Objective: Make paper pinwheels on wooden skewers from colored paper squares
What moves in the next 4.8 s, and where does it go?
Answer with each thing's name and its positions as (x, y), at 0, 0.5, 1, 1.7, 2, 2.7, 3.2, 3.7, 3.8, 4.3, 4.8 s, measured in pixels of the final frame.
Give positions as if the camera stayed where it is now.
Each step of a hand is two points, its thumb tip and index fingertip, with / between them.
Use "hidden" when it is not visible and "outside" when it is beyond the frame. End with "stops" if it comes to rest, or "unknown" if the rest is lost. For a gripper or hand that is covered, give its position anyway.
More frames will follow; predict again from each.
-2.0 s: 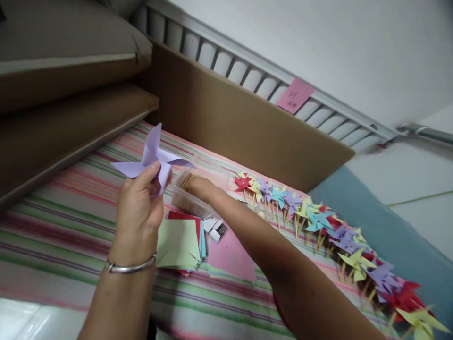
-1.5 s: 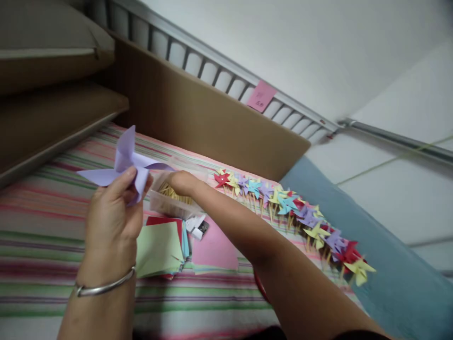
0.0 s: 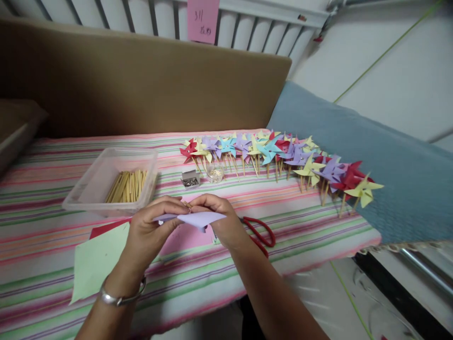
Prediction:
purple paper pinwheel: (197, 219) (189, 220) (189, 220) (188, 221) (187, 221) (187, 221) (151, 192) (154, 187) (154, 188) (158, 176) (159, 176)
left hand: (188, 215)/(189, 214) (181, 214)/(184, 212) (182, 213)/(184, 214) (180, 215)/(182, 215) (180, 214)/(181, 216) (179, 214)/(178, 215) (153, 193)/(146, 190) (125, 191)/(109, 167) (120, 195)/(117, 169) (145, 193)/(147, 191) (147, 195)/(144, 183)
right hand: (190, 208)/(190, 211) (188, 209)/(191, 209) (190, 210)/(191, 210) (191, 212)/(189, 213) (191, 213)/(188, 213) (193, 215)/(187, 214) (188, 219)/(189, 220) (186, 222)/(188, 225) (187, 222)/(189, 226) (188, 216)/(192, 220) (189, 214)/(193, 218)

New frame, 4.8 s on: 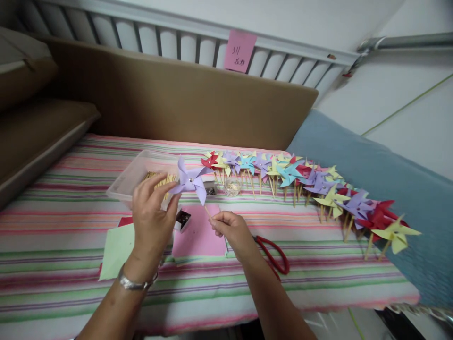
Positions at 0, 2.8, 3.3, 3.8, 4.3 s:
purple paper pinwheel: (190, 180) hidden (388, 208) (392, 209) (405, 213)
wooden skewer: (206, 210) hidden (377, 234) (380, 234) (390, 242)
left hand: (180, 195)/(180, 185) (236, 279)/(238, 267) (228, 272)/(234, 265) stops

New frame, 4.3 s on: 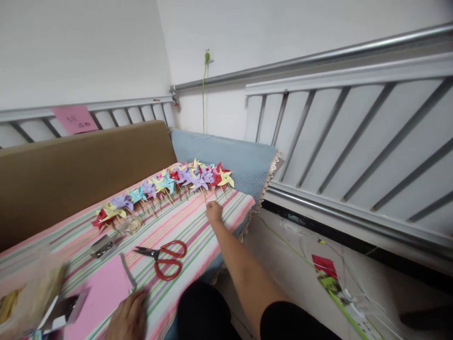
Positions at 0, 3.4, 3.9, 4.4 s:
wooden skewer: (205, 196) hidden (193, 202) (193, 202)
pale green paper square: hidden outside (51, 308) (89, 283)
left hand: (144, 305)/(148, 293) outside (18, 313)/(32, 304) (65, 289)/(85, 276)

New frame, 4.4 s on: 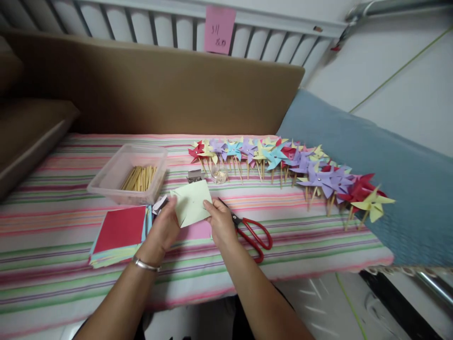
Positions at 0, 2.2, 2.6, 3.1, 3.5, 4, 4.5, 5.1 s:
pale green paper square: (192, 203) (171, 319) hidden hidden hidden hidden hidden hidden
red-handled scissors: (246, 230) (295, 339) hidden hidden hidden hidden hidden hidden
left hand: (179, 195)/(189, 194) (174, 337)/(165, 296) unknown
right hand: (203, 201)/(202, 202) outside/(277, 328) unknown

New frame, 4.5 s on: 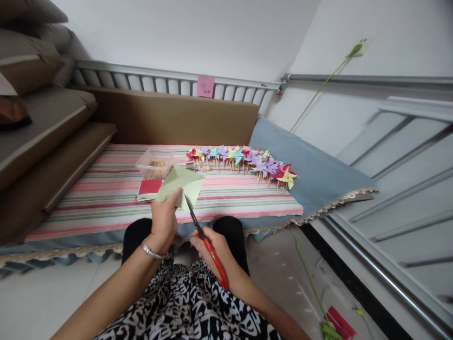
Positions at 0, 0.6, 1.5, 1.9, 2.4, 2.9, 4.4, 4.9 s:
pale green paper square: (182, 186) (183, 185) (176, 181) (199, 209) (199, 199) (188, 192) (191, 194) (184, 197)
red-handled scissors: (206, 240) (207, 239) (222, 219) (228, 209) (226, 209) (221, 246) (218, 246) (237, 245)
left hand: (181, 188)/(177, 182) (183, 187)/(179, 181) (178, 183)/(173, 175) (200, 207)/(199, 201) (203, 204)/(202, 196) (190, 198)/(188, 196) (194, 199)/(191, 196) (184, 202)/(182, 199)

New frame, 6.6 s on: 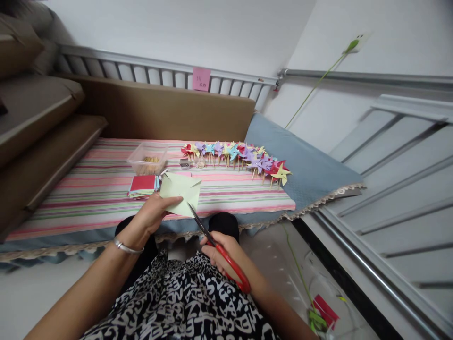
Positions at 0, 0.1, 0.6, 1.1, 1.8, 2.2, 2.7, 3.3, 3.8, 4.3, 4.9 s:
pale green paper square: (180, 194) (182, 194) (182, 194) (183, 194) (183, 193) (172, 191) (193, 213) (181, 197) stops
red-handled scissors: (216, 246) (215, 244) (214, 243) (214, 242) (214, 242) (225, 258) (216, 205) (213, 217) (217, 242) (215, 240) (215, 239)
left hand: (186, 199)/(183, 191) (186, 199)/(185, 191) (186, 199)/(185, 192) (186, 199)/(185, 192) (188, 199)/(186, 191) (176, 195)/(174, 192) (195, 210)/(196, 209) (186, 198)/(184, 191) stops
right hand: (201, 247)/(201, 247) (201, 247)/(201, 247) (201, 246)/(201, 245) (200, 245)/(202, 245) (201, 243)/(201, 244) (217, 248)/(210, 245) (206, 212)/(206, 200) (202, 221)/(202, 208) (204, 246)/(204, 244) (201, 243)/(200, 243) (201, 243)/(201, 242)

